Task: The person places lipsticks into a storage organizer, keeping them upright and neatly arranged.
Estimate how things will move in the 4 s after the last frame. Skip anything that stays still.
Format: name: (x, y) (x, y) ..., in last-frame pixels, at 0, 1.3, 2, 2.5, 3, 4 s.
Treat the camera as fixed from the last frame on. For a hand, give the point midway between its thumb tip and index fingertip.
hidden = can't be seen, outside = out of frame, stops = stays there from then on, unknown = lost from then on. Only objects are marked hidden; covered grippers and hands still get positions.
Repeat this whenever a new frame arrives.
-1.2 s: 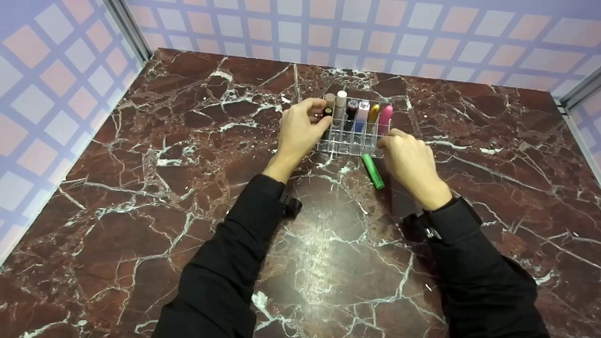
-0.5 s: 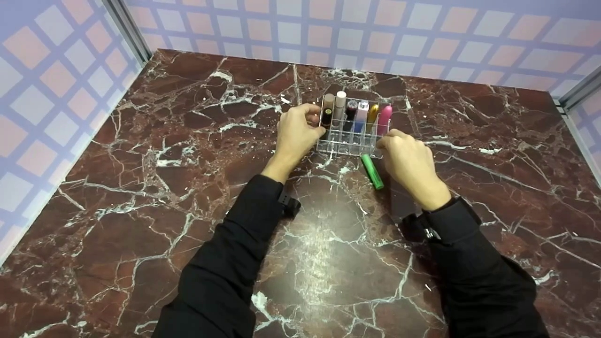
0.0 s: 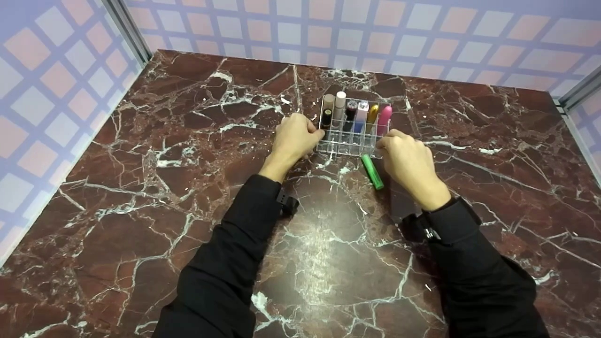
green lipstick tube: (373, 172) (373, 172) (373, 172) (371, 171) (369, 171) (361, 142)
left hand: (317, 131) (314, 136) (322, 132) (331, 142) (334, 147) (355, 120)
right hand: (376, 145) (376, 145) (374, 165) (373, 182) (375, 182) (364, 162)

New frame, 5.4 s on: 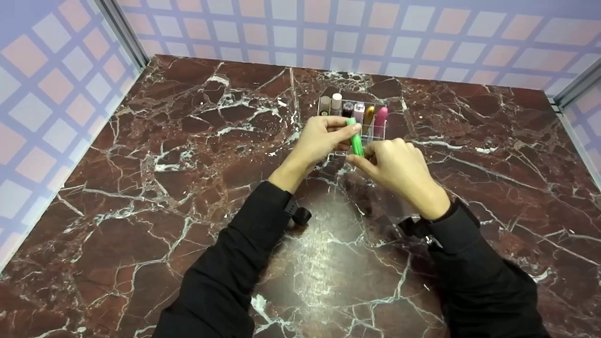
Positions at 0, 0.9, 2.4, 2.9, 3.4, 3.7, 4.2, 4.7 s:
green lipstick tube: (356, 138) (353, 139) (370, 117) (373, 122) (371, 128) (370, 130) stops
left hand: (356, 124) (350, 121) (373, 101) (378, 106) (375, 113) (373, 115) stops
right hand: (354, 160) (357, 160) (380, 146) stops

